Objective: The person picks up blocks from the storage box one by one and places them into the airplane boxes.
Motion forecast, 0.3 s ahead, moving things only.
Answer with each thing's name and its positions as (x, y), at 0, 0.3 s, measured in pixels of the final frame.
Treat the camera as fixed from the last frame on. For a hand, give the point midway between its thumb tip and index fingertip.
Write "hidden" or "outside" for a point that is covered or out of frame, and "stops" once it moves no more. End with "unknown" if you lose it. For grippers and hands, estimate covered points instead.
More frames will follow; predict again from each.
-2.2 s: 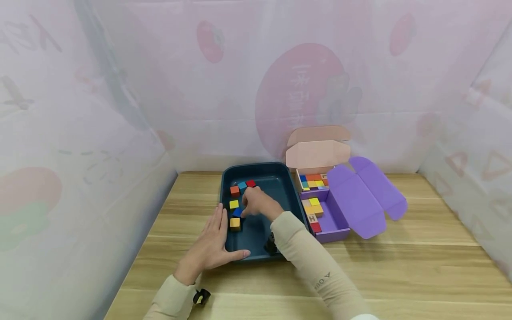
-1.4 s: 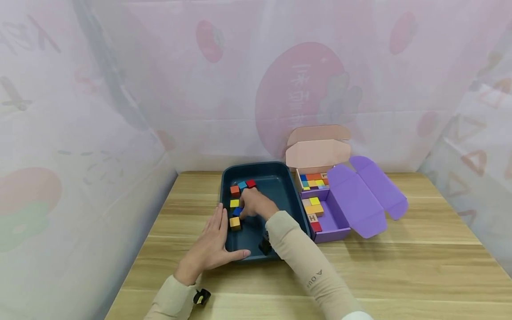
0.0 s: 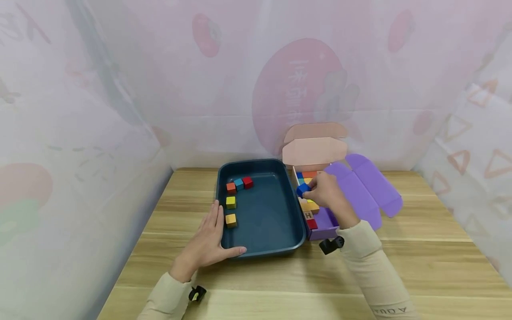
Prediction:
dark blue cube: (302, 190) (318, 192)
right hand: (298, 192) (311, 195)

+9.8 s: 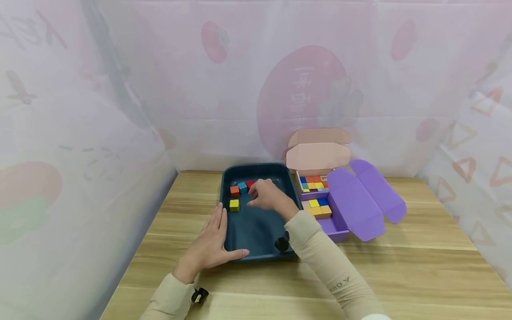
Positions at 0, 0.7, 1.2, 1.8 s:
right hand: (241, 199) (232, 205) (230, 205) (237, 202)

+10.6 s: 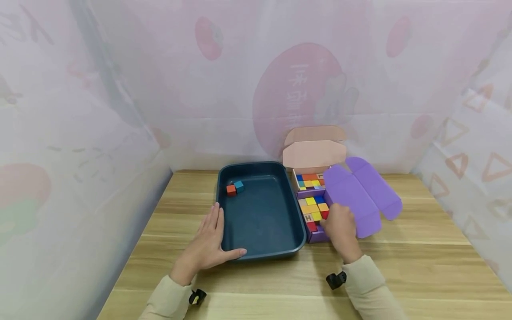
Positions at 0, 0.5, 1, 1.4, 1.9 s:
right hand: (318, 219) (320, 218) (322, 216) (321, 216) (312, 203)

